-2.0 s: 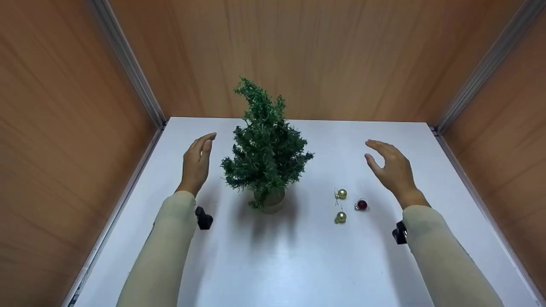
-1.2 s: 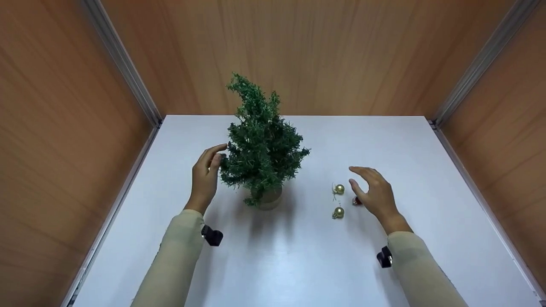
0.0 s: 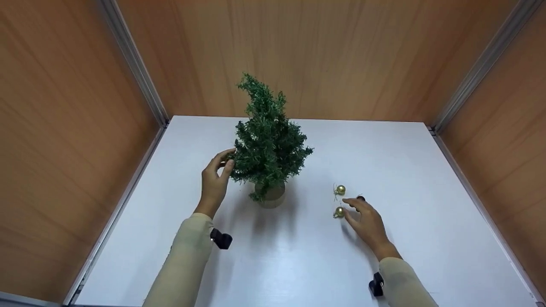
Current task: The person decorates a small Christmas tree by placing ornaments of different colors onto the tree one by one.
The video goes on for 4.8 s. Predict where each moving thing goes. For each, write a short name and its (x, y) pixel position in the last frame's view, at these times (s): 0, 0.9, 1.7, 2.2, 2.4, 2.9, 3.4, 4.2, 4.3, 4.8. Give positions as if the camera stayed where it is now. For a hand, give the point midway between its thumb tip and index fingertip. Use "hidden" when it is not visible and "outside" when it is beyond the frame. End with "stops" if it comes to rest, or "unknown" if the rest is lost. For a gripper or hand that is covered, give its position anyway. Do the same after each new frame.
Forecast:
left hand: (229, 155) (224, 162) (223, 166) (226, 176) (231, 182) (242, 192) (257, 196) (253, 197) (253, 196) (250, 194)

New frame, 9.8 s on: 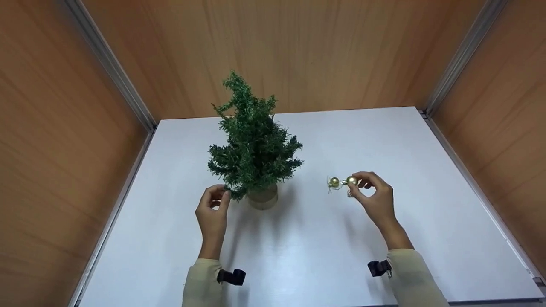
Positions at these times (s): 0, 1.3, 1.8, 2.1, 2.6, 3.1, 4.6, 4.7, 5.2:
gold ball ornament: (352, 182) (334, 182) (330, 183) (328, 182) (324, 183) (318, 184) (310, 186) (310, 186) (305, 187)
left hand: (222, 189) (218, 194) (221, 195) (222, 194) (222, 194) (221, 195) (250, 201) (252, 201) (258, 198)
right hand: (348, 180) (330, 182) (327, 182) (325, 181) (320, 182) (315, 183) (306, 186) (306, 185) (301, 186)

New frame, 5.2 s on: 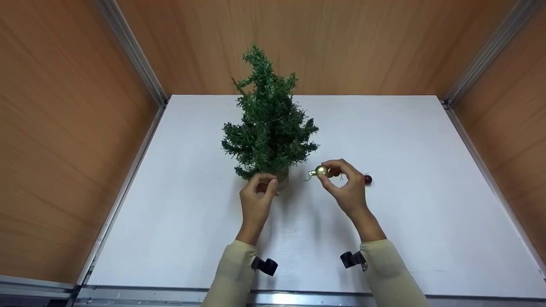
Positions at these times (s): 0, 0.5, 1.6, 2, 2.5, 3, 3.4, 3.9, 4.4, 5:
gold ball ornament: (321, 171) (316, 171) (309, 173) (306, 176) (306, 176) (306, 176) (306, 176) (307, 177) (308, 181) (306, 184)
left hand: (272, 180) (276, 179) (283, 180) (285, 178) stops
right hand: (317, 170) (313, 170) (305, 173) (302, 174) (301, 175) (301, 175) (301, 175) (302, 176) (303, 180) (302, 184)

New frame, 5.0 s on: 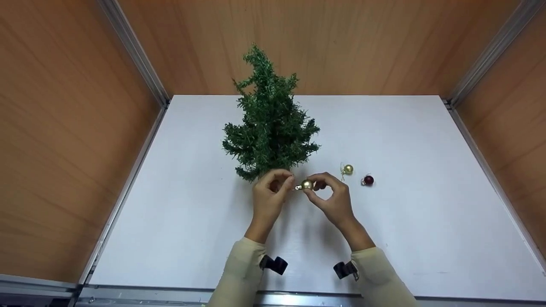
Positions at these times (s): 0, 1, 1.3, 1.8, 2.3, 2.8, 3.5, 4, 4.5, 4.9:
gold ball ornament: (307, 185) (303, 191) (302, 193) (299, 194) (295, 196) (294, 194) stops
right hand: (302, 185) (298, 190) (296, 193) (293, 195) (291, 196) (296, 191) (292, 181) (288, 180) stops

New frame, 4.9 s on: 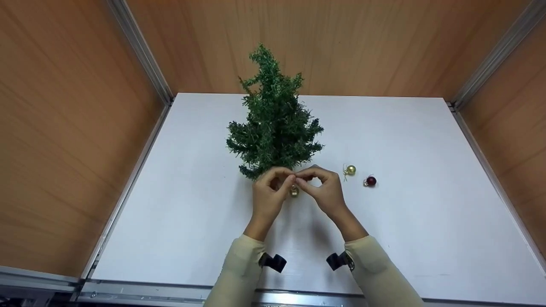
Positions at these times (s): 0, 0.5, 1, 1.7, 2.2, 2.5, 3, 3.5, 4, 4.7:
gold ball ornament: (293, 192) (295, 186) (293, 182) (293, 179) (300, 175) (300, 171) (299, 173) (299, 176) (298, 179) (291, 176)
left hand: (289, 175) (288, 171) (284, 167) (282, 162) (286, 159) (285, 158) (285, 160) (284, 162) (284, 164) (282, 167)
right hand: (291, 178) (291, 172) (288, 168) (289, 164) (294, 159) (294, 157) (292, 157) (292, 159) (293, 164) (295, 166)

